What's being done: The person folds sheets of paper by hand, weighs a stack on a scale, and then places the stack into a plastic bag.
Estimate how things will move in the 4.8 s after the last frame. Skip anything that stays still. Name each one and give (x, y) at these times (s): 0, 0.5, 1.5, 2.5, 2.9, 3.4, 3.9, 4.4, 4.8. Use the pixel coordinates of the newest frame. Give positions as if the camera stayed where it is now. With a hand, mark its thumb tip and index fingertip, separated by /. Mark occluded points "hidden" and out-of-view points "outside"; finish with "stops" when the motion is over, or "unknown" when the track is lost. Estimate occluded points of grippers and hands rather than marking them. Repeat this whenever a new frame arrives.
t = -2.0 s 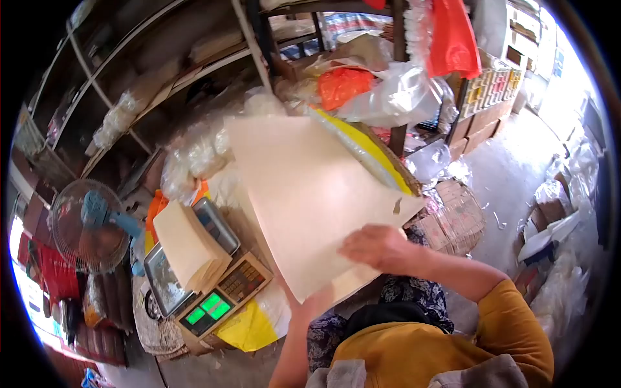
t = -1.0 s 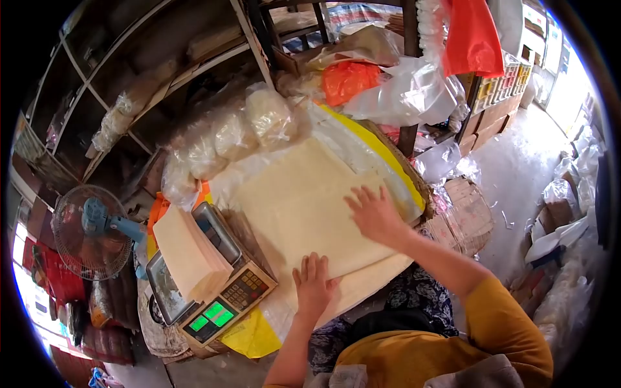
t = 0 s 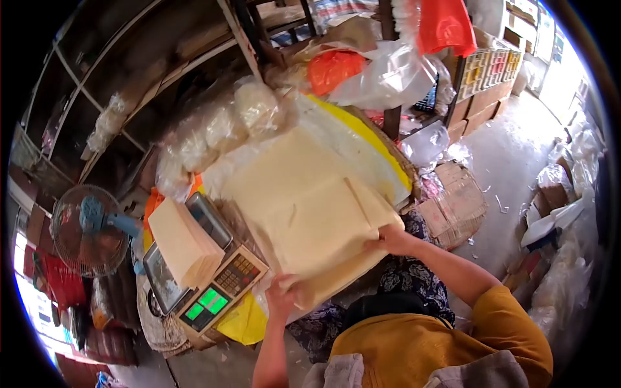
beige paper sheet: (322, 235) (319, 228) (313, 209) (180, 240) (175, 238) stops
beige paper sheet: hidden hidden hidden (301, 222) (303, 221) (297, 213) (287, 178) (306, 210) (320, 209)
left hand: (296, 288)/(294, 276) (312, 272)/(302, 247) (295, 234)/(269, 221) (167, 256)/(158, 243) (200, 293)/(181, 280) (287, 300)/(289, 288) (328, 273)/(318, 255) (317, 271)/(304, 255) (299, 291)/(300, 287)
right hand: (364, 245)/(363, 240) (348, 241)/(340, 205) (338, 216)/(336, 195) (357, 256)/(351, 243) (319, 296)/(320, 296) (320, 243)/(318, 239) (338, 183)/(332, 175) (349, 259)/(335, 248) (396, 236)/(374, 232)

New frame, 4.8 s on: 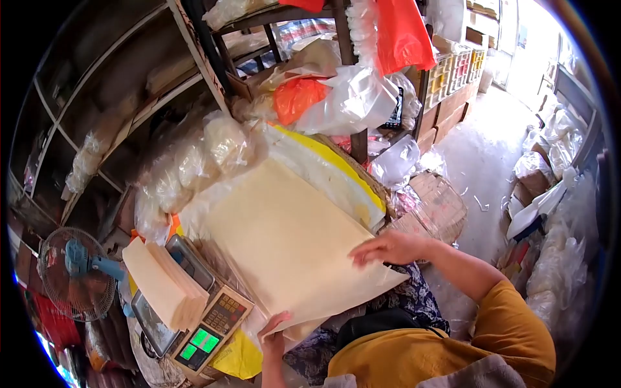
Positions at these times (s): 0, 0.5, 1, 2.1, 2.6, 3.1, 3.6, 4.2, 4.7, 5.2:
beige paper sheet: (296, 242) (294, 246) (283, 240) (297, 243) (290, 246) (292, 253) (294, 260) (294, 258) (295, 262) (295, 250)
left hand: (287, 323)/(287, 320) (286, 324)/(289, 320) (270, 321)/(267, 315) (294, 303)/(281, 285) (282, 307)/(269, 293) unknown
right hand: (373, 261)/(351, 260) (375, 261)/(354, 261) (365, 258)/(358, 255) (322, 264)/(315, 244) (301, 285)/(282, 275) unknown

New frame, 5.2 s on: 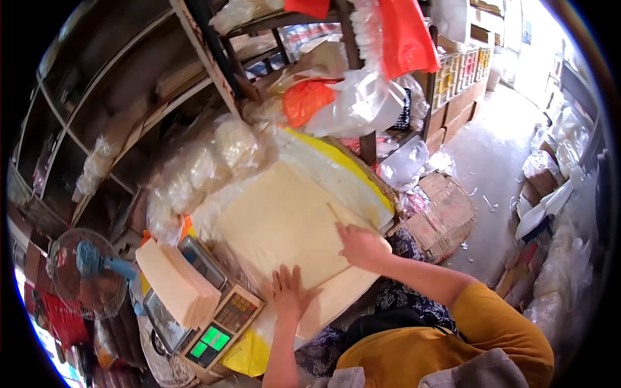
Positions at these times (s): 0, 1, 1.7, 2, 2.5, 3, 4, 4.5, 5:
beige paper sheet: (306, 250) (305, 251) (307, 239) (308, 241) (224, 263) (173, 278) (184, 283) (176, 282) (176, 282)
beige paper sheet: hidden hidden hidden hidden (291, 249) (291, 249) (291, 249) (300, 246) (302, 241)
left hand: (318, 289)/(295, 267) (279, 278)/(266, 272) (305, 260)/(283, 248) (301, 260)/(278, 247) (232, 296)/(193, 278) (157, 290)/(144, 276) (156, 255)/(138, 249) (281, 325)/(281, 317) (289, 320)/(286, 315)
right hand: (339, 256)/(340, 231) (344, 234)/(356, 235) (332, 240)/(330, 216) (330, 250)/(322, 230) (339, 286)/(333, 267) (308, 298)/(295, 278) (314, 322)/(313, 322) (303, 316)/(306, 309) (306, 305)/(314, 298)

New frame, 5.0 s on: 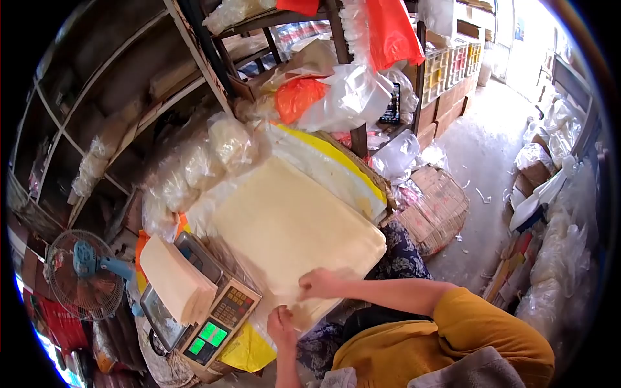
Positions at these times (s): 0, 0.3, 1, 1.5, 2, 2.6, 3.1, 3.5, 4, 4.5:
beige paper sheet: (296, 233) (290, 234) (297, 221) (298, 243) (297, 230) (298, 234) (284, 246) (299, 246) stops
left hand: (286, 312)/(282, 307) (310, 287)/(305, 280) (299, 288)/(288, 277) (270, 308)/(272, 302) (288, 278)/(274, 264) (293, 289)/(287, 276) (265, 282)/(239, 275) (288, 294)/(281, 286) (308, 284)/(286, 265) (273, 270)/(265, 269)
right hand: (302, 296)/(310, 289) (306, 292)/(296, 282) (339, 269)/(320, 261) (398, 244)/(377, 247) (345, 219)/(347, 209) (341, 249)/(328, 233) (327, 267)/(305, 263) (343, 252)/(346, 247) (329, 264)/(318, 227) (337, 236)/(344, 230)

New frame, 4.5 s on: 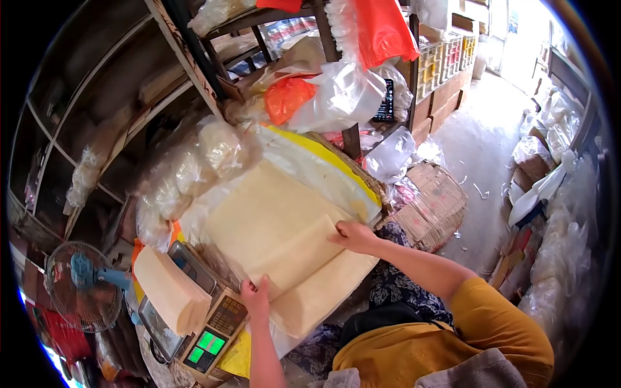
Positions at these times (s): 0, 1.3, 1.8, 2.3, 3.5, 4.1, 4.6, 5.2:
beige paper sheet: (291, 252) (211, 267) (169, 290) stops
beige paper sheet: hidden (276, 239) (276, 239) (270, 262) (236, 186) (300, 263) (281, 243) (293, 247)
left hand: (267, 278)/(259, 277) (228, 305)/(193, 288) (164, 310)/(150, 297) (225, 348)/(205, 340) (314, 289)/(292, 273) (281, 311)/(285, 306) (267, 294)/(250, 286) (292, 298)/(280, 281)
right hand: (331, 242)/(338, 235) (289, 275)/(283, 258) (314, 277)/(307, 269) (304, 322)/(305, 322) (300, 206)/(299, 198) (352, 281)/(336, 282) (338, 233)/(344, 226) (325, 259)/(315, 242)

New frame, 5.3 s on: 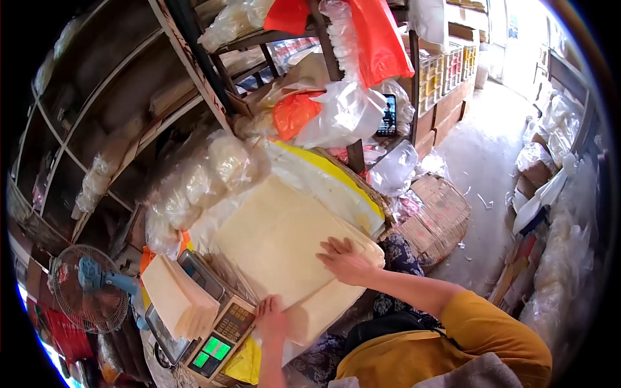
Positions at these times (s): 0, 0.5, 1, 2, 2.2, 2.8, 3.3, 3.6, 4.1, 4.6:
beige paper sheet: (299, 259) (286, 275) (295, 267) (297, 257) (295, 255) (250, 273) (170, 293) (178, 295) (173, 292) (173, 292)
beige paper sheet: hidden hidden hidden hidden hidden (284, 262) (284, 262) (284, 262) (282, 254) (267, 226)
left hand: (285, 311)/(279, 297) (274, 308)/(252, 301) (288, 302)/(267, 290) (284, 276)/(263, 267) (293, 277)/(273, 267) (265, 303)/(234, 287) (170, 313)/(158, 299) (181, 304)/(172, 292) (250, 326)/(250, 316) (315, 300)/(294, 286)
right hand: (327, 271)/(317, 255) (340, 290)/(321, 286) (335, 264)/(342, 256) (326, 242)/(336, 233) (320, 248)/(317, 226) (328, 303)/(320, 285) (338, 297)/(327, 278) (320, 319)/(312, 317) (298, 287)/(298, 284) (313, 244)/(306, 237)

